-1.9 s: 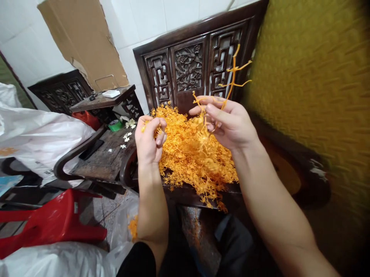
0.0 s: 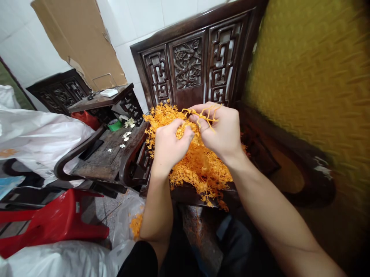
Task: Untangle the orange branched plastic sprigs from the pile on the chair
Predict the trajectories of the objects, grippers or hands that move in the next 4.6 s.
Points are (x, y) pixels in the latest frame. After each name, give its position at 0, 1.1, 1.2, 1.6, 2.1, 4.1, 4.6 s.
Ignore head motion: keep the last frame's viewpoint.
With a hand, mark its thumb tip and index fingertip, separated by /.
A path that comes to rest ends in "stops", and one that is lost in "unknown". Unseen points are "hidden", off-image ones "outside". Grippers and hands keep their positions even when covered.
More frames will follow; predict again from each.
orange branched plastic sprig: (199, 119) (235, 108) (234, 108) (236, 110) (216, 134) (226, 100) (252, 69)
left hand: (190, 127)/(188, 136) (178, 126)/(180, 121) (180, 124)/(184, 117) (201, 129)/(198, 130) (189, 127)/(187, 135) (216, 161)/(202, 133) (214, 112)/(209, 116)
right hand: (194, 116)/(187, 115) (206, 98)/(205, 98) (206, 98)/(204, 98) (198, 119)/(197, 100) (197, 123)/(186, 121) (239, 95)/(222, 67) (218, 100)/(208, 88)

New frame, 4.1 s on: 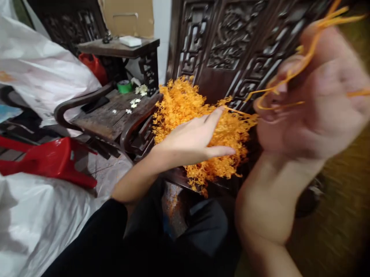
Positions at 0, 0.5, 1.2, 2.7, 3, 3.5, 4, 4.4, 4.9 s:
orange branched plastic sprig: (289, 77) (338, 48) (290, 71) hidden hidden hidden hidden hidden hidden
orange branched plastic sprig: hidden hidden hidden (217, 115) (224, 104) (218, 101) (219, 93) (228, 88) (238, 87)
left hand: (230, 148)/(224, 117) (253, 96)/(242, 100) (237, 95)/(215, 108) (224, 108)/(222, 95) (225, 117)/(218, 88) (214, 87)/(209, 91) (227, 94)/(209, 89) (230, 93)/(216, 81) (236, 95)/(221, 91)
right hand: (318, 71)/(315, 25) (275, 77)/(257, 65) (248, 98)/(237, 107) (244, 118)/(251, 96) (233, 97)/(232, 82) (221, 104)/(218, 99) (211, 102)/(212, 99) (224, 93)/(221, 95) (232, 88)/(226, 98)

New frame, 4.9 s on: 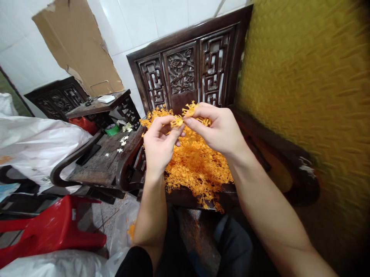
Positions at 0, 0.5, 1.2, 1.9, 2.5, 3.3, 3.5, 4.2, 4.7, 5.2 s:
orange branched plastic sprig: (187, 117) (187, 115) (181, 120) (226, 108) (185, 133) (191, 129) (192, 127) (195, 145) (189, 122) (186, 114)
left hand: (187, 124)/(178, 123) (191, 124)/(174, 123) (169, 116)/(173, 128) (134, 114)/(138, 132) (182, 122)/(174, 132) (157, 117)/(157, 117) unknown
right hand: (183, 119)/(184, 126) (185, 117)/(190, 124) (179, 124)/(186, 129) (215, 100)/(221, 111) (180, 135)/(185, 140) (183, 133)/(180, 120) (181, 133)/(186, 117) (182, 146)/(188, 151) (192, 105)/(188, 111) (188, 116)/(196, 104)

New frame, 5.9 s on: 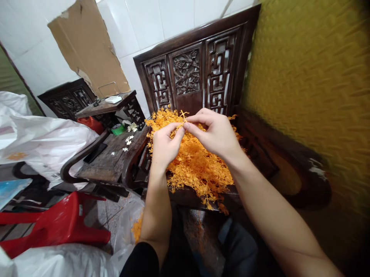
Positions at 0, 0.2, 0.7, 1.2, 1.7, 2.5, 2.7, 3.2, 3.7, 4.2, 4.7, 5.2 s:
orange branched plastic sprig: (186, 122) (192, 117) (192, 118) (225, 106) (193, 115) (198, 115) (198, 115) (209, 115) (198, 120) (200, 124) (255, 101) (264, 109)
left hand: (185, 127)/(188, 127) (186, 128)/(186, 136) (186, 132)/(186, 140) (171, 137)/(176, 143) (188, 124)/(187, 126) (188, 129)/(188, 139) (186, 134)/(185, 145) (183, 126)/(189, 125) (184, 125)/(183, 133) (170, 123)/(168, 130) (165, 126)/(164, 123) (213, 156)/(207, 161)
right hand: (185, 123)/(183, 124) (189, 119)/(190, 125) (187, 117)/(191, 123) (218, 94)/(226, 104) (192, 121)/(189, 109) (187, 122)/(191, 119) (193, 117)/(196, 116) (205, 113)/(207, 104) (181, 131)/(196, 126) (182, 132)/(208, 129) (247, 98)/(253, 103) (298, 86)/(267, 84)

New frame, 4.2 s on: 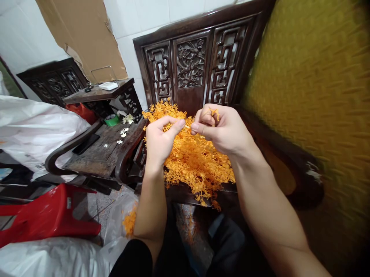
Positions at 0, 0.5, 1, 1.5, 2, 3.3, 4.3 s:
orange branched plastic sprig: (208, 119) (283, 94) (297, 104) (268, 95) hidden hidden hidden
orange branched plastic sprig: hidden hidden hidden (199, 102) (190, 117) (214, 116) (247, 104)
left hand: (173, 116)/(170, 124) (167, 119)/(167, 115) (220, 155)/(212, 160) (213, 123)/(211, 136) (182, 116)/(180, 131) (202, 127)/(198, 131) (167, 126)/(167, 129)
right hand: (190, 126)/(217, 125) (279, 89)/(277, 97) (361, 74)/(307, 73) (268, 84)/(250, 88) (266, 188)/(236, 135) (199, 115)/(199, 122) (219, 106)/(226, 105)

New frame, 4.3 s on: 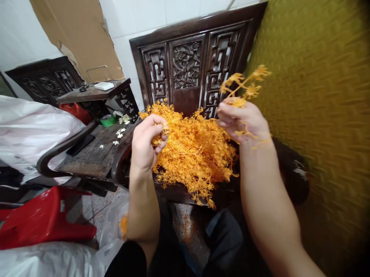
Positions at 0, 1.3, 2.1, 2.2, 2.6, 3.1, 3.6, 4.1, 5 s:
orange branched plastic sprig: (238, 106) (187, 121) (197, 123) (204, 112) (205, 111) (203, 115) (206, 151) (198, 154) (196, 157)
left hand: (162, 127)/(163, 130) (183, 120)/(181, 125) (186, 129)/(182, 137) (187, 127)/(180, 136) (183, 125)/(179, 126) (160, 123)/(163, 118) (170, 122)/(177, 127) (188, 125)/(188, 130) (187, 134)/(183, 133)
right hand: (212, 108)/(219, 107) (188, 121)/(192, 113) (204, 114)/(197, 111) (204, 113)/(199, 108) (201, 114)/(202, 108) (198, 111)/(192, 111) (192, 138)/(195, 145) (177, 144)/(202, 149) (179, 149)/(200, 155)

